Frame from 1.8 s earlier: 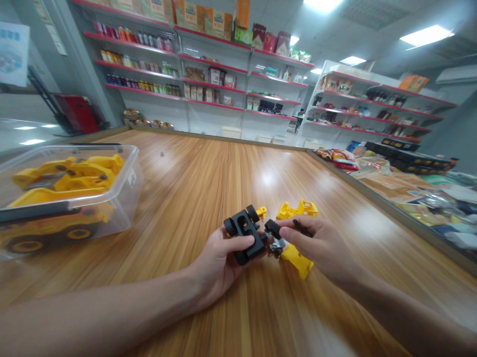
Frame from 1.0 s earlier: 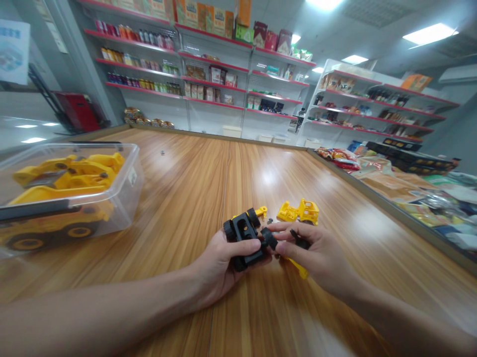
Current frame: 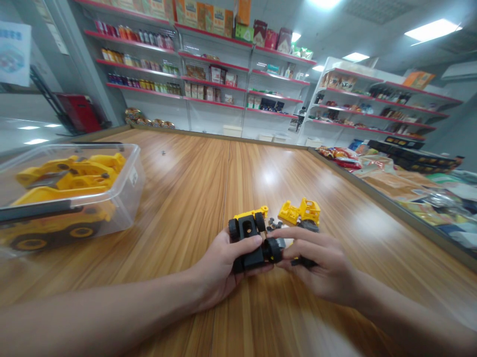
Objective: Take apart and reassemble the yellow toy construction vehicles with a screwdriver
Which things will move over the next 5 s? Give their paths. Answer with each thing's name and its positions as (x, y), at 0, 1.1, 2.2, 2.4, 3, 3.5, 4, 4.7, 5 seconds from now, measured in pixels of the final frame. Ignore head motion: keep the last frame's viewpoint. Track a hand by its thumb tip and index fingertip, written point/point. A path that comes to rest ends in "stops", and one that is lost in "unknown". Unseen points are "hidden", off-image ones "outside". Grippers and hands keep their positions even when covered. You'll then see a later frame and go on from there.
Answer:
black toy chassis: (250, 244) (251, 244) (256, 247) (255, 247) (256, 248) (256, 248) (257, 248) (257, 248) (260, 244)
black toy wheel: (275, 250) (271, 256) (274, 259) (274, 259) (274, 260) (274, 261) (275, 261) (275, 260) (278, 258)
black screwdriver: (303, 262) (293, 257) (300, 258) (296, 259) (296, 260) (297, 261) (298, 260) (294, 260) (300, 260)
left hand: (264, 237)/(261, 224) (269, 245)/(268, 231) (251, 221)/(262, 228) (249, 221)/(261, 227) (250, 221)/(262, 228) (250, 221)/(262, 227) (251, 219)/(263, 228) (253, 219)/(262, 226) (245, 218)/(270, 227)

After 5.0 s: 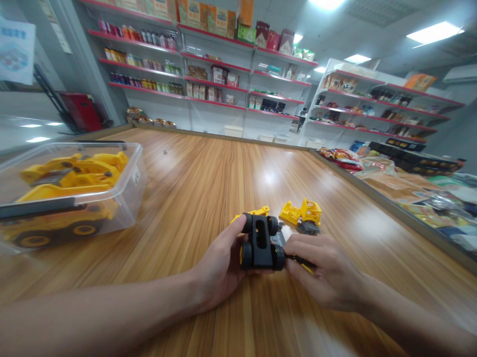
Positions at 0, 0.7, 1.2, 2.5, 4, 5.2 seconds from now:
black toy chassis: (262, 244) (265, 251) (267, 242) (271, 273) (262, 275) (262, 275)
black toy wheel: (279, 258) (285, 250) (284, 234) (273, 239) hidden (266, 247)
black screwdriver: (301, 261) (312, 251) (316, 214) (330, 211) (326, 221) (293, 209)
yellow toy cab: (311, 212) (311, 212) (311, 212) (315, 207) (252, 229) (280, 193)
gray cab seat insert: hidden hidden (305, 229) (305, 229) (304, 226) (279, 205)
left hand: (247, 218)/(271, 227) (255, 225)/(275, 232) (255, 246)/(273, 227) (279, 268)/(286, 267) (260, 234)/(252, 217) (270, 196)/(281, 198)
right hand: (290, 263)/(291, 270) (303, 234)/(304, 261) (317, 211)/(308, 221) (318, 211)/(317, 214) (313, 225)/(312, 220) (294, 211)/(284, 204)

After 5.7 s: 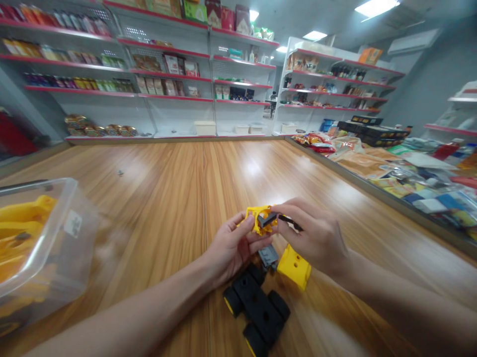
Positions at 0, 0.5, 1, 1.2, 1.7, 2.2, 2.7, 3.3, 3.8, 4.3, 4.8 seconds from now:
black screwdriver: (287, 221) (284, 215) (290, 228) (291, 230) (294, 226) (298, 218) (296, 228) (301, 224) (291, 238) (293, 237) (290, 240)
yellow toy cab: (261, 220) (260, 217) (266, 222) (267, 222) (245, 215) (243, 217) (249, 223) (256, 227) (255, 233) stops
small gray square plate: (296, 239) (296, 239) (296, 239) (296, 239) (296, 239) (296, 239) (289, 229) (282, 217) (264, 233) stops
left hand: (256, 217)/(264, 214) (261, 227)/(258, 221) (266, 235)/(258, 211) (268, 237)/(262, 211) (253, 219)/(254, 213) (253, 221)/(245, 207) (262, 231)/(253, 210) (264, 235)/(259, 216) (268, 240)/(264, 221) stops
right hand: (281, 220)/(273, 211) (273, 216)/(265, 210) (275, 231)/(270, 221) (274, 231)/(271, 223) (276, 226)/(269, 224) (286, 225)/(298, 229) (294, 232)/(299, 234) (282, 224)/(280, 210) (270, 243)/(265, 231) (272, 239)/(265, 222) (270, 243)/(261, 224)

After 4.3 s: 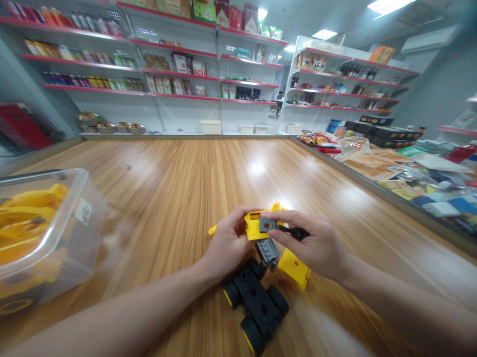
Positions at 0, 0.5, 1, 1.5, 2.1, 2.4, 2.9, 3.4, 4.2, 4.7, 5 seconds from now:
black screwdriver: (294, 232) (291, 235) (292, 238) (297, 234) (281, 263) (278, 264) (297, 239) (292, 231) (284, 229) stops
small dark screw: (273, 269) (273, 269) (273, 269) (273, 269) (271, 254) (270, 247) (268, 235) (268, 231) stops
left hand: (269, 235)/(264, 215) (269, 233)/(266, 215) (270, 235)/(266, 216) (268, 232)/(262, 213) (265, 230)/(261, 211) (267, 231)/(261, 212) (264, 228)/(261, 211) (263, 236)/(268, 217) (253, 236)/(267, 216) (251, 236)/(265, 221) (250, 237)/(269, 227)
right hand: (273, 233)/(267, 216) (271, 237)/(263, 218) (273, 236)/(262, 227) (283, 234)/(271, 224) (276, 271)/(270, 270) (279, 268)/(274, 270) (281, 242)/(272, 240) (273, 236)/(272, 228) (283, 234)/(275, 229) (281, 234)/(277, 233) (283, 236)/(279, 237)

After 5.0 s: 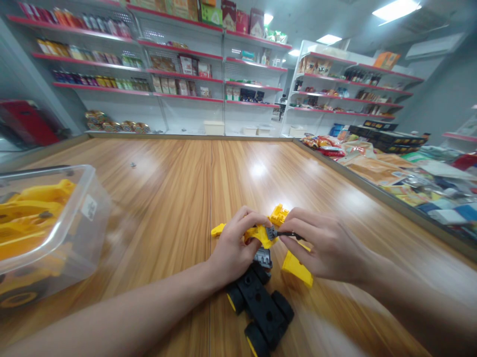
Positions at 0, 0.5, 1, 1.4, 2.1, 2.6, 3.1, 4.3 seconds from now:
left hand: (253, 238)/(272, 229) (254, 239)/(272, 229) (254, 239)/(273, 229) (254, 240)/(273, 230) (254, 240)/(273, 230) (254, 241)/(273, 231) (254, 240)/(273, 231) (261, 239)/(269, 212)
right hand: (287, 238)/(283, 239) (286, 238)/(284, 240) (285, 240)/(281, 238) (285, 238)/(283, 240) (285, 239)/(284, 242) (283, 240)/(283, 242) (282, 240)/(289, 247) (281, 237)/(282, 248)

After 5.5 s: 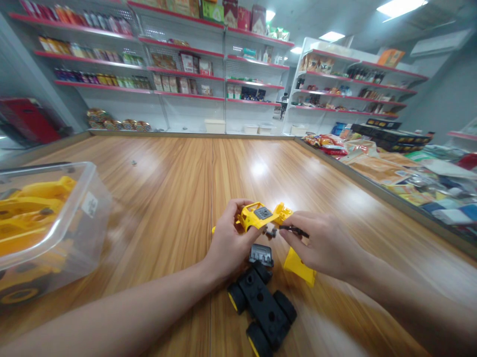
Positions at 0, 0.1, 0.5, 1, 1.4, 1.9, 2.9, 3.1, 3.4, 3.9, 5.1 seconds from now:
black screwdriver: (294, 230) (292, 231) (282, 257) (280, 255) (284, 256) (286, 250) (320, 204) (316, 206) (314, 208) (306, 219) (308, 218)
yellow toy cab: (256, 216) (255, 215) (254, 212) (251, 208) (251, 212) (251, 202) (263, 215) (267, 221) (268, 225) (268, 230) (270, 233)
small gray square plate: (262, 212) (260, 211) (256, 208) (249, 203) (253, 211) (254, 197) (277, 216) hidden hidden hidden hidden
gray ribbed toy panel: (261, 255) (261, 255) (261, 255) (264, 251) (269, 249) (269, 242) (299, 219) (295, 222) (295, 230) (287, 237) (286, 236)
small dark screw: (263, 212) (261, 211) (257, 207) (250, 202) (254, 211) (254, 197) hidden hidden hidden hidden hidden
left hand: (266, 223)/(255, 208) (265, 221)/(253, 208) (262, 215)/(251, 211) (257, 210)/(253, 215) (270, 226)/(254, 217) (255, 211)/(254, 209) (275, 230)/(266, 209) (276, 231)/(272, 214) (280, 241)/(274, 206) (281, 248)/(284, 216) (278, 247)/(286, 217)
right hand: (285, 232)/(285, 235) (284, 235)/(285, 236) (277, 264)/(273, 263) (277, 262)/(272, 254) (278, 263)/(277, 256) (279, 256)/(278, 253) (305, 209)/(299, 210) (300, 211)/(296, 209) (295, 216)/(291, 206) (285, 225)/(282, 216) (285, 223)/(286, 221)

